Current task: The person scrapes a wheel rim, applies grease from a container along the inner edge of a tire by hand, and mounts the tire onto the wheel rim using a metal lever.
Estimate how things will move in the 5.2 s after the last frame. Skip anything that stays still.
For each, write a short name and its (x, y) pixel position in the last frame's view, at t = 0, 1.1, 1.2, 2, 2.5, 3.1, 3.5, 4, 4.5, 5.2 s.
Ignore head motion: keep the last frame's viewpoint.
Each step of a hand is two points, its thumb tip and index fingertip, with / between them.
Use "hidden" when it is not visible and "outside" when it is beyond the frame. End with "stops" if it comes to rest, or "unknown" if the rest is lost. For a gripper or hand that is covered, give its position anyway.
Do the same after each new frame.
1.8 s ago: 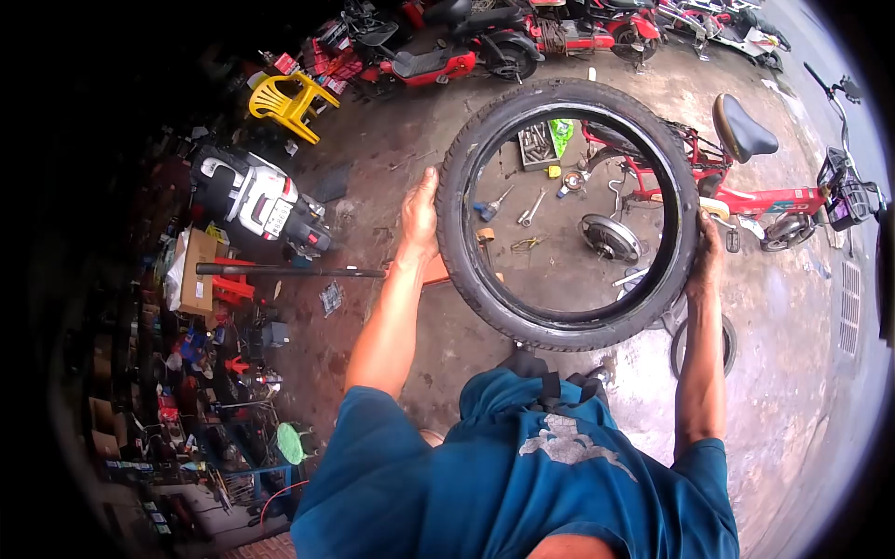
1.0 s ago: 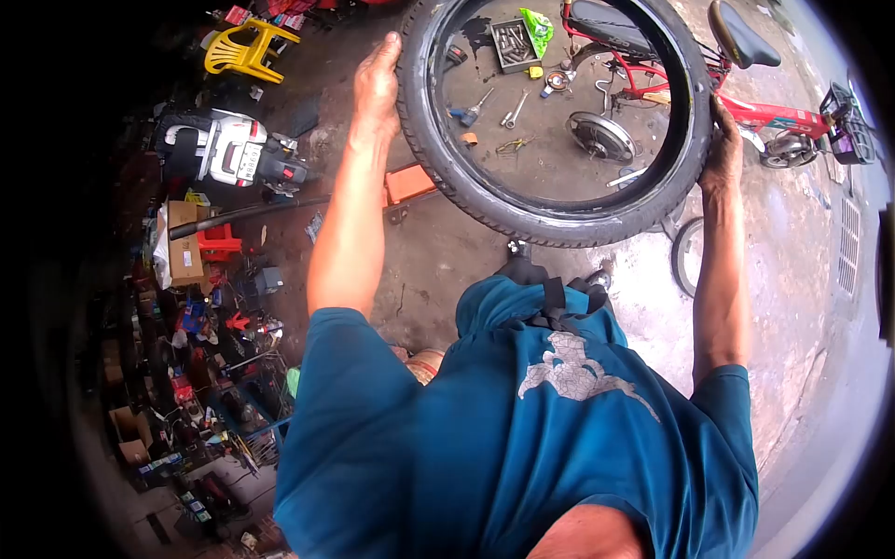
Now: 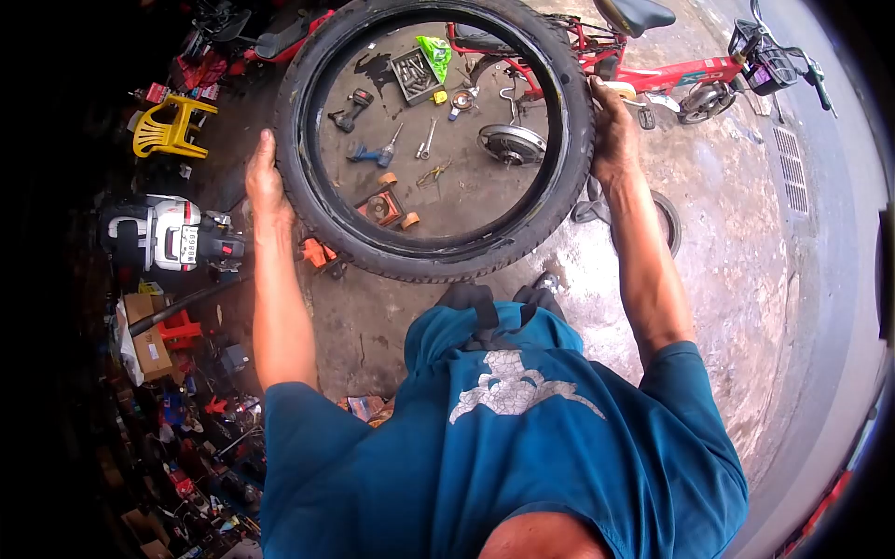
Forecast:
black treaded tire: (435, 136) (434, 189) (431, 188) (468, 171) (484, 154) (490, 143) (488, 145) (485, 146) (504, 134) (517, 126)
left hand: (264, 131)/(288, 124) (423, 192)/(430, 203) (423, 194)/(429, 206) (476, 176)/(466, 190) (500, 156)/(490, 168) (507, 145)/(495, 157) (505, 145)/(493, 157) (502, 145)/(488, 159) (496, 138)/(487, 115) (511, 124)/(512, 111)
right hand: (595, 85)/(573, 81) (468, 195)/(486, 223) (460, 196)/(479, 223) (512, 141)/(514, 125) (514, 133)/(520, 128) (511, 141)/(516, 135) (500, 136)/(510, 140) (493, 139)/(505, 144) (511, 125)/(520, 124) (531, 131)/(533, 115)

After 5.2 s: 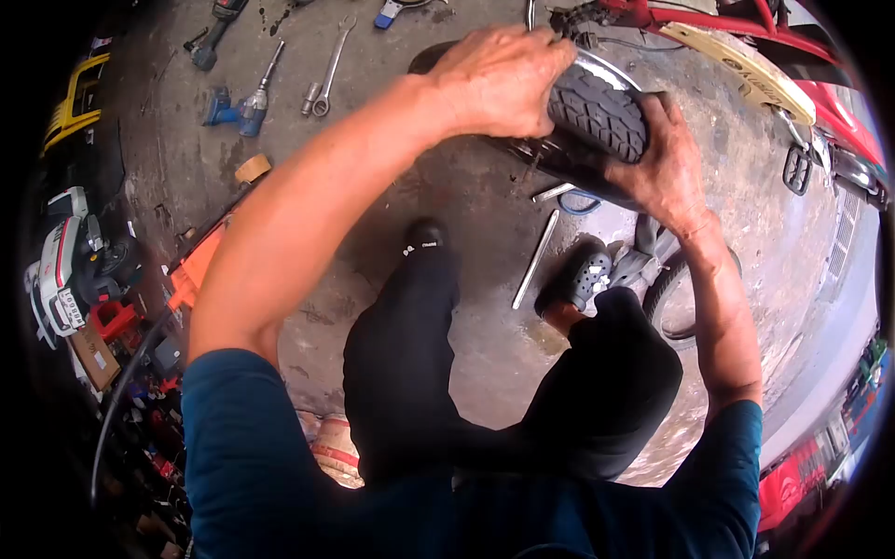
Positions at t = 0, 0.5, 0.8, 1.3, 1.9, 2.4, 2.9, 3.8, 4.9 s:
black treaded tire: (559, 119) (540, 153) (540, 139) (533, 139) (537, 138) (536, 115) (541, 111) (557, 109) (553, 103)
wheel rim with hub motor: (566, 119) (542, 146) (542, 136) (537, 137) (539, 136) (531, 135) (558, 116) (578, 124) (565, 130)
metal tire lever: (536, 259) (536, 259) (547, 246) (541, 251) (517, 247) (478, 165) (495, 139) (500, 145) (471, 133)
left hand: (538, 108)/(555, 59) (513, 270)/(508, 252) (544, 262)/(536, 253) (533, 264)/(532, 257) (509, 246)/(510, 241) (456, 190)/(447, 186) (499, 150)/(491, 147) (493, 175)/(477, 193) (453, 165)/(428, 180)
right hand: (604, 158)/(629, 100) (583, 188)/(613, 115) (599, 177)/(641, 105) (599, 167)/(657, 86) (597, 165)/(655, 85) (602, 157)/(640, 107) (598, 167)/(636, 127) (605, 148)/(640, 110) (598, 115)/(620, 73)

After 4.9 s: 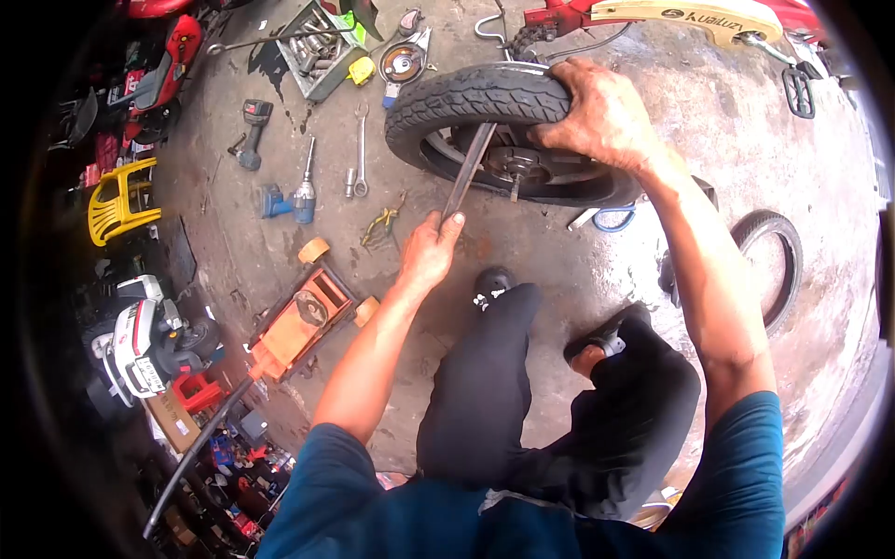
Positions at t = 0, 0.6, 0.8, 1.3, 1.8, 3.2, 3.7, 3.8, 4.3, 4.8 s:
black treaded tire: (506, 129) (501, 115) (496, 104) (503, 82) (494, 99) (534, 141) (533, 142) (537, 141) (543, 140) (530, 146)
wheel rim with hub motor: (515, 147) (501, 120) (500, 102) (500, 92) (490, 114) (524, 141) (521, 140) (524, 139) (528, 140) (521, 143)
metal tire lever: (464, 179) (462, 198) (453, 199) (444, 152) (432, 269) (472, 183) (478, 163) (472, 164) (490, 185) (495, 239)
left hand: (460, 211)/(447, 230) (457, 234)/(450, 278) (445, 236)/(427, 278) (423, 200)/(372, 268) (402, 328)/(375, 336) (454, 194)/(439, 193) (460, 175)/(440, 171) (458, 175)/(436, 170) (473, 206)/(467, 192) (492, 269)/(498, 270)
right hand: (546, 122)/(555, 76) (540, 130)/(545, 89) (539, 135)/(547, 92) (556, 118)/(558, 85) (539, 132)/(549, 83) (575, 131)/(590, 102) (576, 130)/(588, 97) (586, 127)/(592, 90) (607, 138)/(606, 102) (614, 139)/(607, 101)

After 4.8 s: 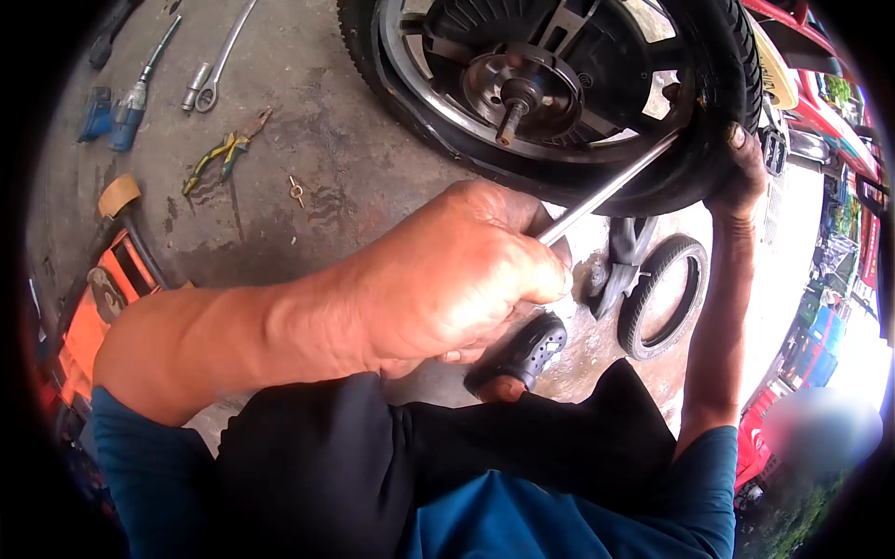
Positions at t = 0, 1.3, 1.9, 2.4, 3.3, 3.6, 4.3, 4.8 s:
black treaded tire: (552, 77) (669, 64) (717, 79) (722, 113) (723, 103) (705, 54) (673, 30) outside
wheel rim with hub motor: (538, 67) (669, 80) (711, 63) (715, 102) (720, 85) (700, 41) (671, 21) outside
metal tire lever: (587, 207) (527, 192) (565, 259) (662, 248) (717, 225) (671, 243) (796, 280) (798, 389)
left hand: (572, 278)/(567, 281) (526, 217)/(421, 278) (583, 308)/(514, 441) (694, 323)/(682, 475) (752, 331)/(797, 430) (713, 320)/(687, 414) (815, 346)/(819, 417) (793, 509)/(760, 555)
right hand: (736, 127)/(698, 79) (704, 168)/(689, 106) (730, 175)/(696, 108) (737, 162)/(703, 93) (740, 159)/(704, 109) (719, 145)/(701, 73) (720, 148)/(690, 79) (711, 87)/(672, 33)

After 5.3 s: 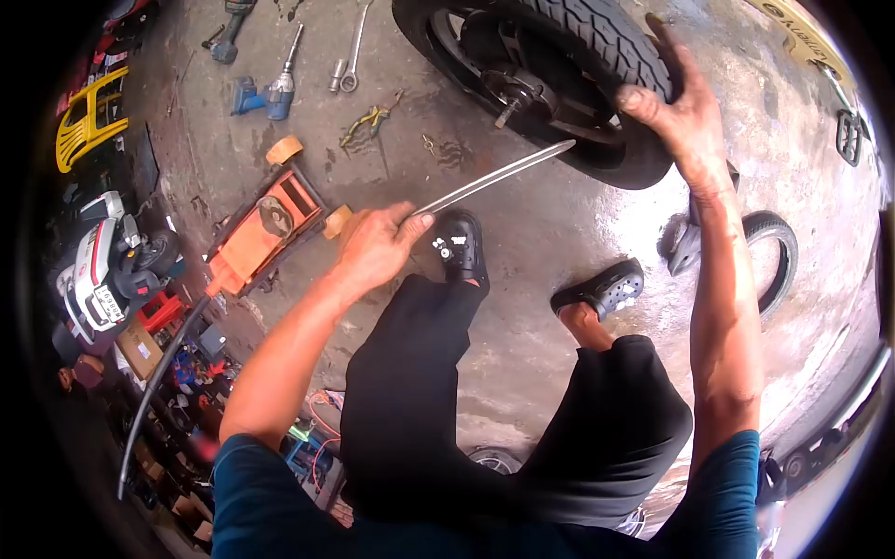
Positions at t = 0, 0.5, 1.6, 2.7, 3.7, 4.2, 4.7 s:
black treaded tire: (538, 70) (590, 84) (625, 70) (625, 68) (626, 58) (624, 62) (617, 65)
wheel rim with hub motor: (531, 77) (584, 79) (635, 63) (628, 61) (616, 42) (614, 47) (602, 56)
metal tire lever: (478, 183) (509, 164) (511, 142) (503, 122) (503, 132) (473, 125) (474, 116)
left hand: (429, 219)/(410, 222) (467, 176)/(449, 176) (492, 131)/(478, 131) (474, 123)/(480, 113) (488, 139)/(488, 137) (462, 130)/(469, 131) (461, 118)/(469, 117)
right hand: (612, 88)/(649, 30) (716, 196)/(700, 154) (690, 156)/(709, 157) (678, 144)/(704, 145) (717, 136)/(736, 138) (726, 160)/(719, 125) (716, 164)/(719, 130)

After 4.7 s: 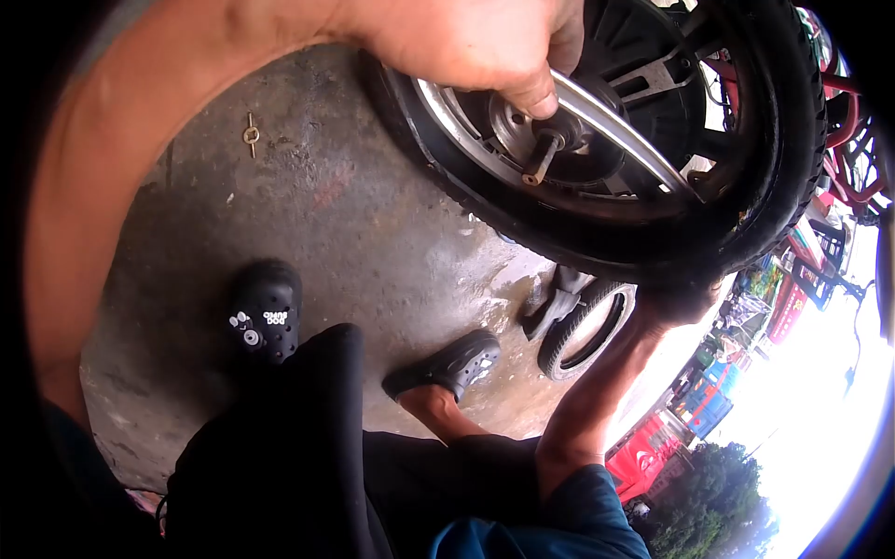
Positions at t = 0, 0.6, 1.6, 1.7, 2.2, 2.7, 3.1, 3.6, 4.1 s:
black treaded tire: (601, 119) (581, 106) (758, 112) (771, 113) (804, 120) (770, 144) (749, 107) (745, 56) (650, 89)
wheel rim with hub motor: (587, 101) (568, 89) (755, 118) (766, 111) (782, 110) (756, 127) (732, 98) (741, 63) (628, 52)
metal tire lever: (601, 120) (629, 269) (559, 165) (537, 163) (755, 227) (809, 269) (815, 322) hidden (586, 132)
left hand: (570, 104)/(539, 107) (586, 353)/(576, 337) (615, 204)/(376, 231) (605, 226)/(347, 261) unknown
right hand: (700, 267)/(698, 231) (680, 221)/(692, 234) (730, 237)/(719, 186) (742, 243)/(729, 183) (796, 207)/(753, 156) (730, 281)/(718, 192) (700, 230)/(713, 178) (723, 194)/(724, 144) (705, 191)/(690, 170)

